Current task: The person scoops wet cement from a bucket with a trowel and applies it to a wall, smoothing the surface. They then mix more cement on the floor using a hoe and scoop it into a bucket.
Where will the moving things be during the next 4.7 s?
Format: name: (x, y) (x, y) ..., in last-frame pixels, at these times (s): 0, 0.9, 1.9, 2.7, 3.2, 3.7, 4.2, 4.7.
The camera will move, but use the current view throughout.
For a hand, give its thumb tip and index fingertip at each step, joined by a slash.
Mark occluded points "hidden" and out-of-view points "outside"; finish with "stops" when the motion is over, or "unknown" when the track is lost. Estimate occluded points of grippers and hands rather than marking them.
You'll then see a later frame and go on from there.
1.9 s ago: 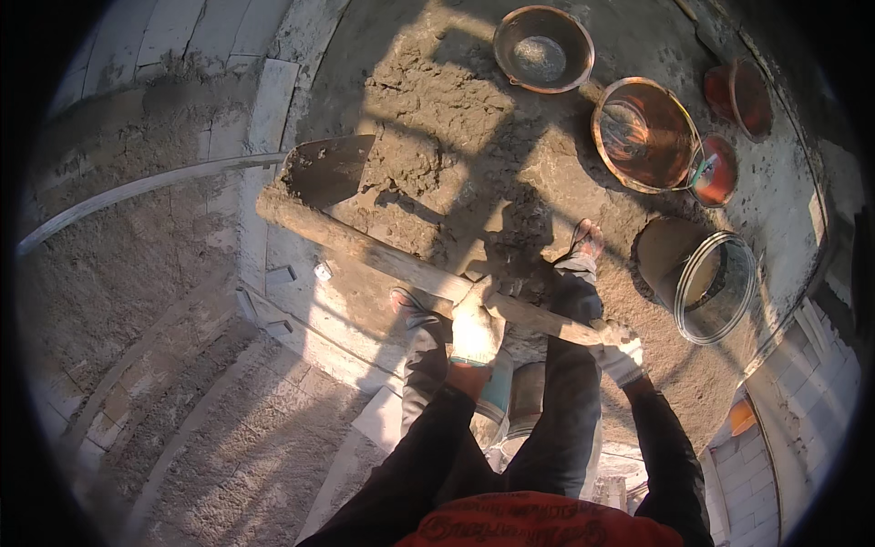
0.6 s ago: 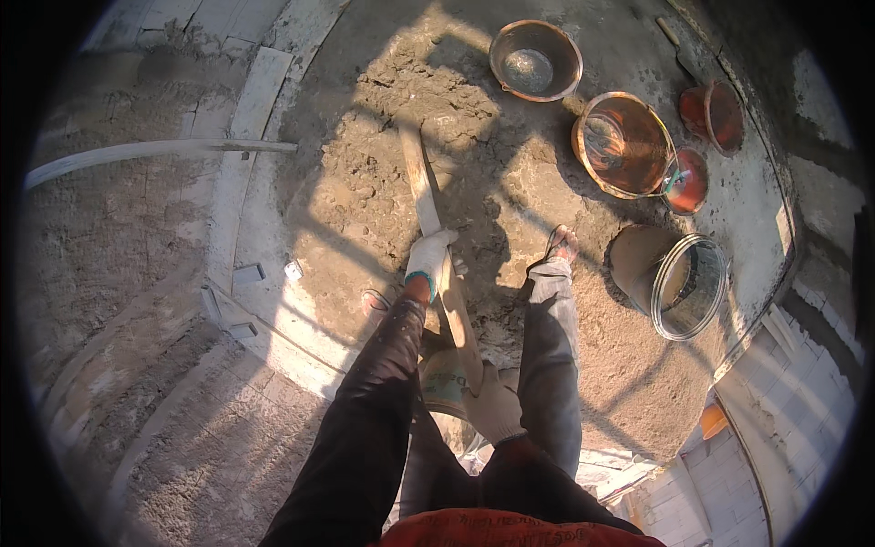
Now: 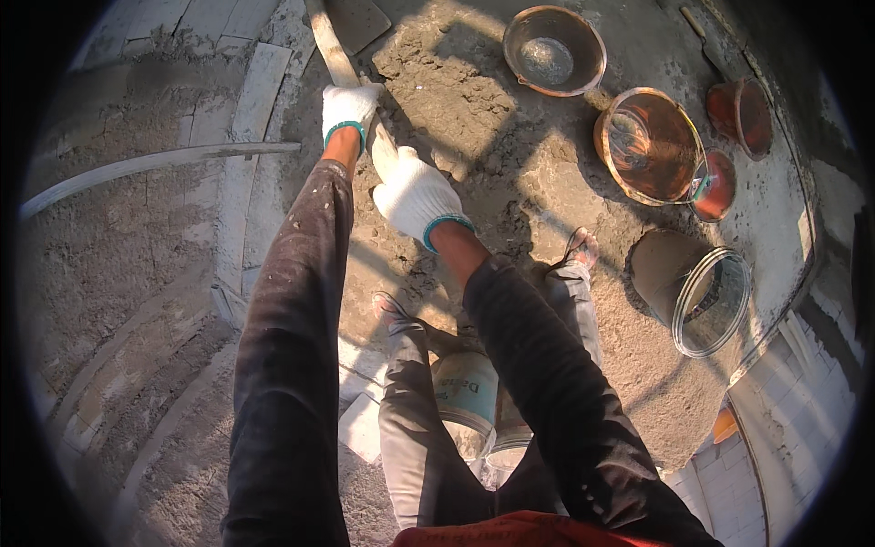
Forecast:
wooden-handled hoe: (338, 64) (273, 170) (364, 351) (328, 214) (286, 190) (401, 279) (423, 335) (287, 186)
left hand: (378, 94)/(367, 99) (316, 194)/(314, 196) (502, 383)/(496, 374) (369, 236)/(375, 236) (323, 198)/(319, 205) (444, 277)/(446, 275) (488, 351)/(492, 350) (339, 189)/(340, 192)
right hand: (386, 204)/(403, 180) (403, 345)/(417, 313) (605, 404)/(615, 392) (466, 390)/(479, 367) (333, 323)/(357, 307) (556, 407)/(565, 385) (603, 437)/(612, 430) (415, 371)/(438, 343)

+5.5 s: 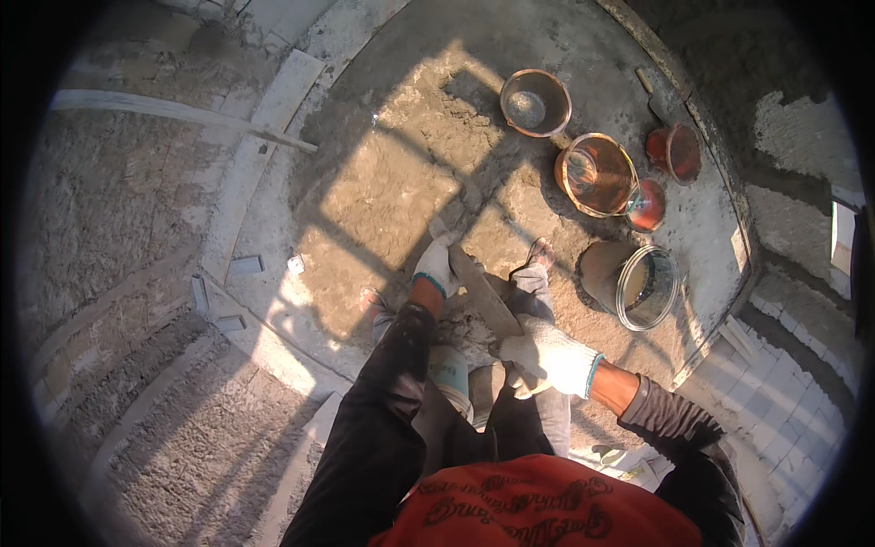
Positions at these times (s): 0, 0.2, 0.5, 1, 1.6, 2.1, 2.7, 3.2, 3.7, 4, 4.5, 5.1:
wooden-handled hoe: (459, 263) (484, 236) (540, 171) (523, 112) (347, 269) (364, 288) (453, 259) (584, 196) (469, 248) (424, 341) (433, 317) (434, 248)
left hand: (451, 234)/(459, 237) (454, 197)/(465, 199) (530, 141)/(534, 144) (556, 163)/(548, 154) (381, 283)/(382, 288) (382, 282)/(385, 285) (466, 248)/(467, 253) (606, 247)/(603, 246) (523, 297)/(526, 291) (451, 344)/(453, 347) (455, 304)/(460, 305) (477, 248)/(480, 250)
right hand: (499, 353)/(502, 347) (557, 331)/(558, 332) (632, 355)/(622, 330) (554, 282)/(563, 272) (495, 397)/(498, 371) (443, 355)/(451, 337) (576, 403)/(586, 372) (584, 399)/(585, 397) (581, 418)/(587, 401) (556, 429)/(560, 413) (518, 326)/(526, 319) (593, 348)/(593, 318)

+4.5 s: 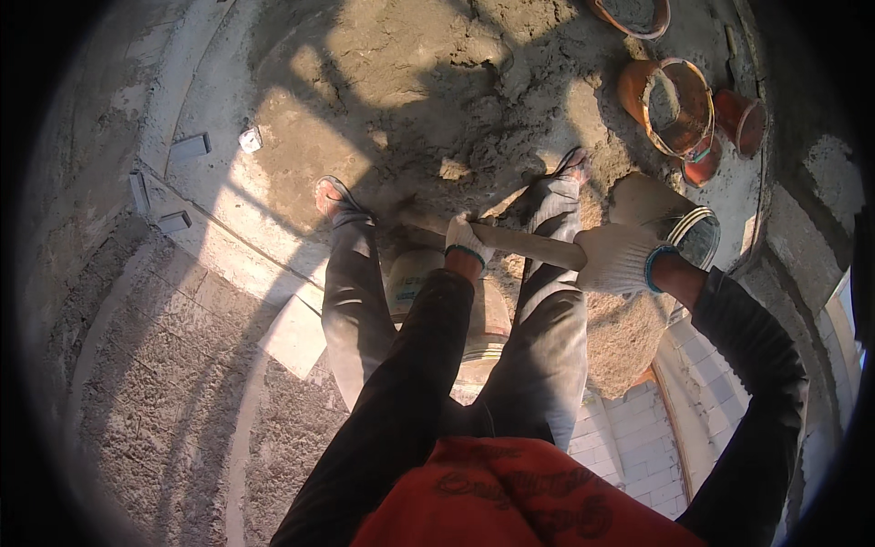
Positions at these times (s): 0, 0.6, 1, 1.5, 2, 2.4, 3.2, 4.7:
wooden-handled hoe: (446, 228) (499, 134) (463, 128) (492, 77) outside (506, 60) (471, 68) (349, 96)
left hand: (468, 211)/(474, 213) (548, 151)/(549, 154) (575, 193)/(566, 184) (517, 123)/(511, 126) outside (518, 105)/(505, 107) (509, 124)/(499, 122) (398, 100)/(397, 106)
right hand: (590, 284)/(594, 271) (690, 354)/(699, 315) (622, 285)/(626, 268) (555, 310)/(565, 296) (513, 147)/(531, 145) (462, 299)/(489, 273) (548, 310)/(559, 282) (530, 231)/(533, 206)

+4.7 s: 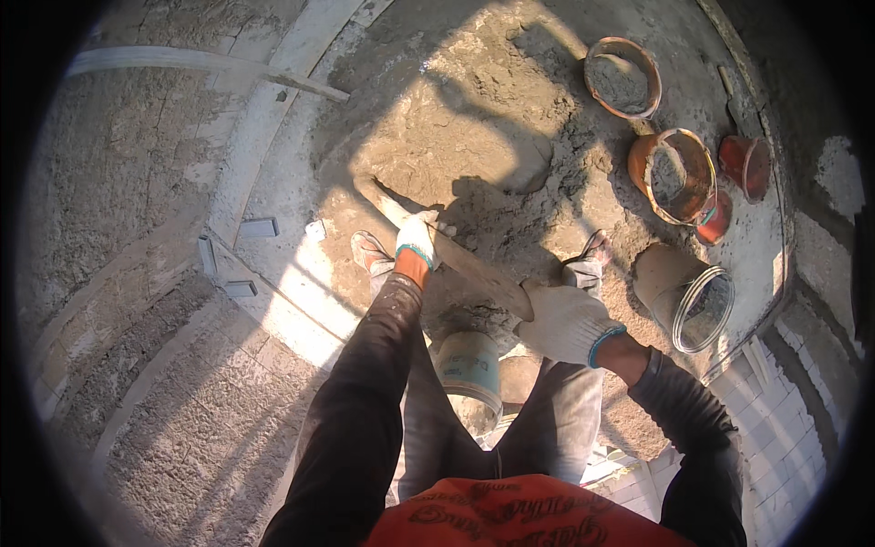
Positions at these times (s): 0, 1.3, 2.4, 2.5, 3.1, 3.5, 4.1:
wooden-handled hoe: (399, 216) (491, 90) (530, 207) (536, 213) (717, 241) (682, 199) (536, 202)
left hand: (439, 211)/(438, 215) (518, 141)/(512, 142) (528, 216)/(524, 222) (533, 217)/(529, 224) (677, 239)/(673, 242) (681, 277)/(681, 272) (582, 322)/(583, 307)
right hand: (534, 324)/(540, 302) (500, 330)/(516, 315) (535, 405)/(539, 393) (559, 418)/(559, 404) (698, 505)/(688, 478) (611, 398)/(618, 388) (582, 447)/(601, 424)

